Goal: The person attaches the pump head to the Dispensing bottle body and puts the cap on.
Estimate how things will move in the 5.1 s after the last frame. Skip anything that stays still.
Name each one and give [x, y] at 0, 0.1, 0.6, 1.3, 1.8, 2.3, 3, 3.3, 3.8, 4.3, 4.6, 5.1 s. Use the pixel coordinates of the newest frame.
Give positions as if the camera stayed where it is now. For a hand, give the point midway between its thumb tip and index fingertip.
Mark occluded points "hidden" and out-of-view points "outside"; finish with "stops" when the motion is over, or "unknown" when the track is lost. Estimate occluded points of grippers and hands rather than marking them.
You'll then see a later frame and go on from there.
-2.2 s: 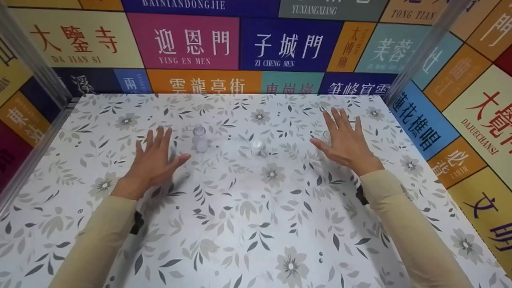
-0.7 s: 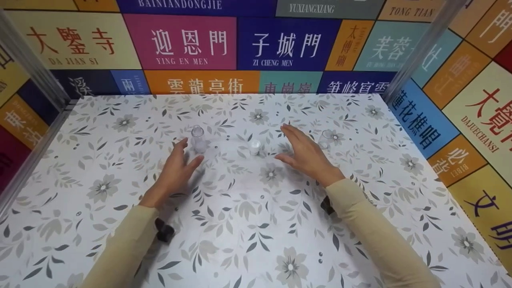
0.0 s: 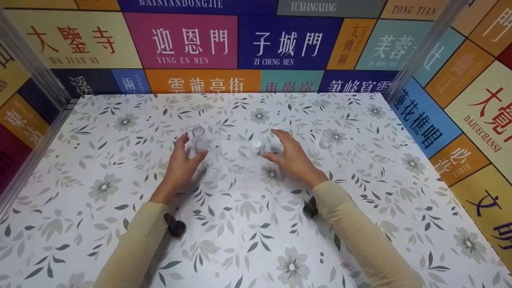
white pump head: [257, 146] [257, 146] [257, 146] [257, 146] [256, 145] [255, 145] [253, 145] [252, 142] [251, 136] [246, 131] [244, 128] [236, 123]
left hand: [201, 138] [202, 137] [203, 132] [206, 132] [209, 133] stops
right hand: [272, 138] [271, 139] [264, 139] [259, 143] [258, 143] [258, 143] [256, 144] [255, 140] [254, 134] [250, 128] [246, 124] [239, 120]

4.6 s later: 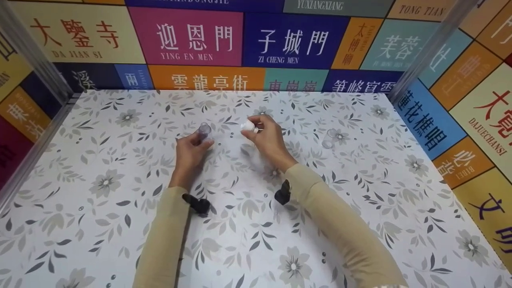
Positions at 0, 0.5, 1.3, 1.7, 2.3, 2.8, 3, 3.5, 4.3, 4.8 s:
white pump head: [248, 126] [240, 121] [227, 116] [219, 116] [209, 114] [205, 115] stops
right hand: [250, 122] [243, 118] [231, 113] [222, 113] [213, 110] [208, 111] stops

